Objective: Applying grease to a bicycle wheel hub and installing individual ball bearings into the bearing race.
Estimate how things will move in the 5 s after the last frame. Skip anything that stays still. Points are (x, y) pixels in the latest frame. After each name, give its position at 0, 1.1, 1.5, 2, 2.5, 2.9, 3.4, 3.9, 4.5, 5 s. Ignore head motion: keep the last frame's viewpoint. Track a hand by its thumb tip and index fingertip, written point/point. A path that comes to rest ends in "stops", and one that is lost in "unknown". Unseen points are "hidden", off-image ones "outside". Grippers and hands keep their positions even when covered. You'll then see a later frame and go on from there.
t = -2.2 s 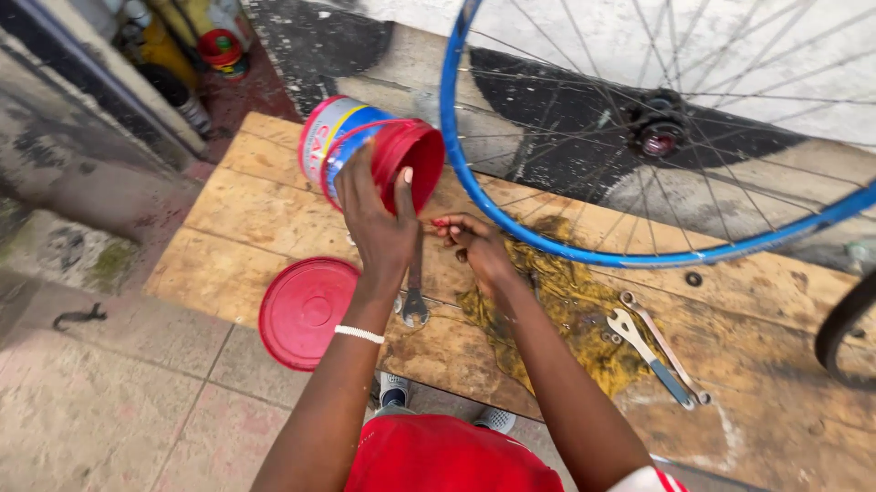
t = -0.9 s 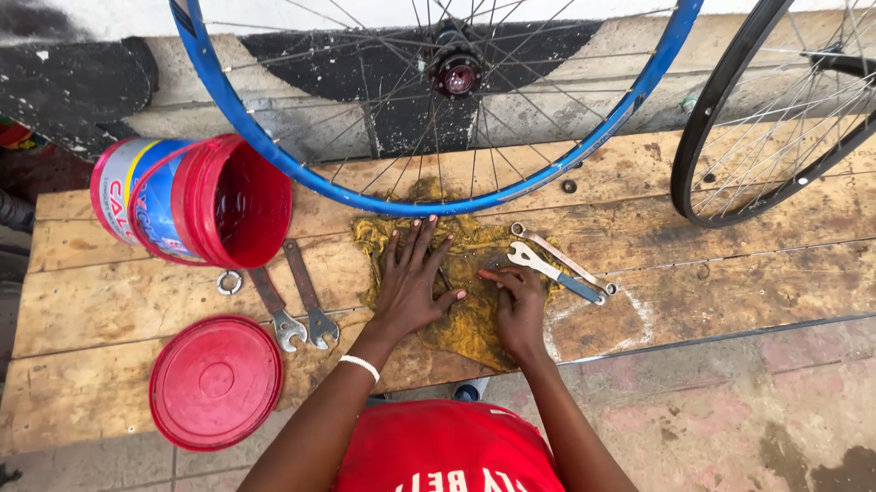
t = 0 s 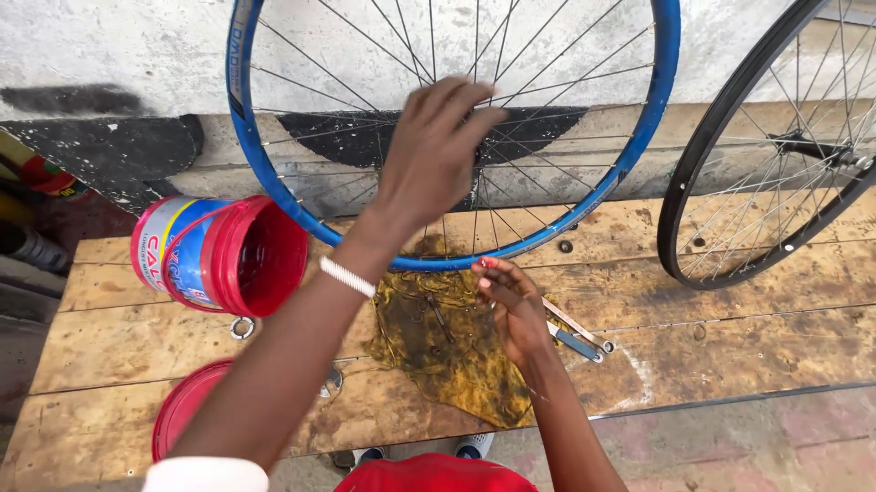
blue-rimmed bicycle wheel: (458, 120) (472, 108) (474, 121) (472, 129) (471, 127) (472, 131) (473, 130) (472, 129) (474, 137) (474, 137)
left hand: (461, 132)/(502, 111) (451, 93)/(447, 82) (446, 125)/(436, 122) (442, 136)/(435, 134) (443, 138)/(436, 135) (443, 138)/(435, 136) (445, 138)/(437, 136) (443, 139)/(436, 137) (446, 141)/(441, 140) (400, 246)/(397, 234)
right hand: (480, 284)/(486, 262) (502, 187)/(524, 154) (495, 178)/(494, 139) (484, 182)/(476, 149) (482, 179)/(470, 146) (480, 196)/(471, 164) (472, 194)/(474, 154) (467, 192)/(477, 144) (478, 220)/(479, 187) (477, 275)/(473, 260)

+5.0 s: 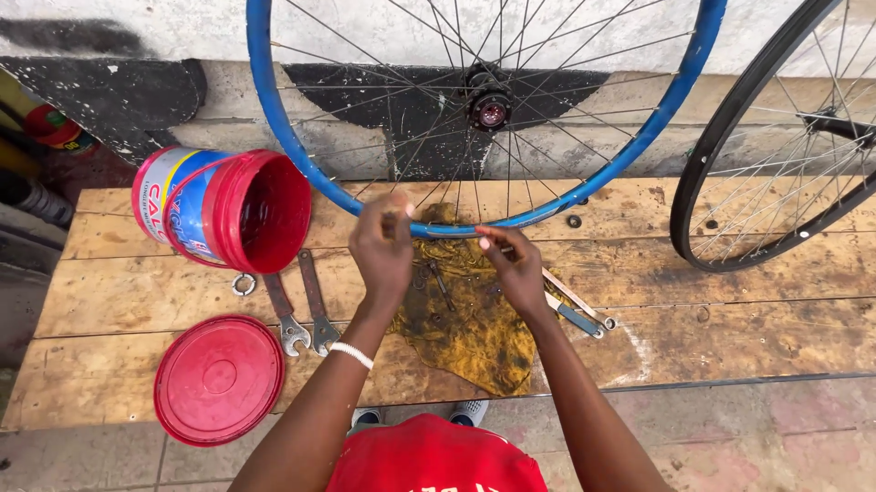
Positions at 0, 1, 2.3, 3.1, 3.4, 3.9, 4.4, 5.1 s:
left hand: (406, 208)/(403, 195) (461, 287)/(464, 270) (427, 162)/(435, 147) (447, 106)/(467, 95) (445, 106)/(467, 96) (444, 110)/(466, 93) (444, 117)/(467, 100) (445, 118)/(467, 98)
right hand: (482, 242)/(479, 227) (494, 287)/(481, 272) (487, 192)/(497, 162) (440, 161)/(495, 113) (441, 158)/(493, 112) (438, 164)/(488, 117) (457, 159)/(493, 116) (465, 158)/(494, 117)

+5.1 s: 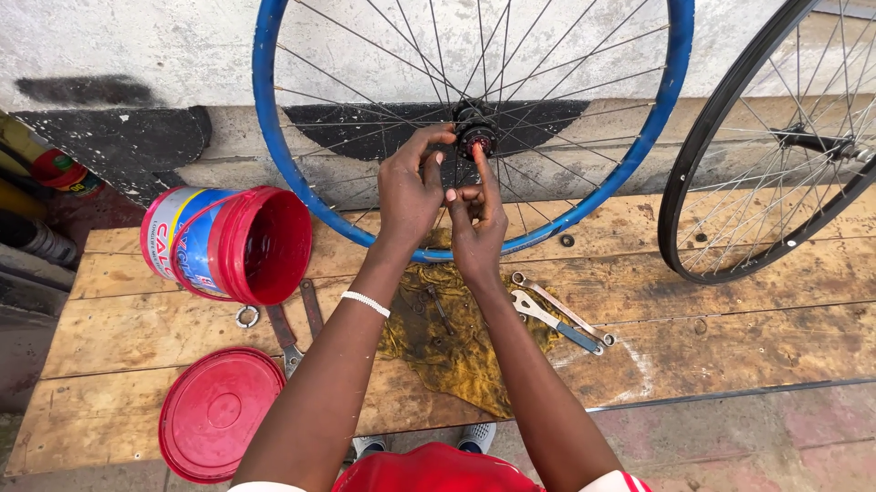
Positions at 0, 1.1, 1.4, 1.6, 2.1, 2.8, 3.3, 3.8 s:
left hand: (433, 154)/(453, 134) (223, 252)/(218, 233) (206, 273)/(195, 241) (202, 275)/(192, 241) (205, 272)/(192, 239) (382, 296)/(380, 294) (479, 345)/(465, 295) (480, 347)/(462, 289)
right hand: (454, 189)/(480, 150) (301, 286)/(290, 272) (282, 282)/(262, 257) (281, 277)/(257, 252) (265, 256)/(255, 248) (412, 268)/(400, 263) (515, 306)/(507, 298) (521, 319)/(501, 307)

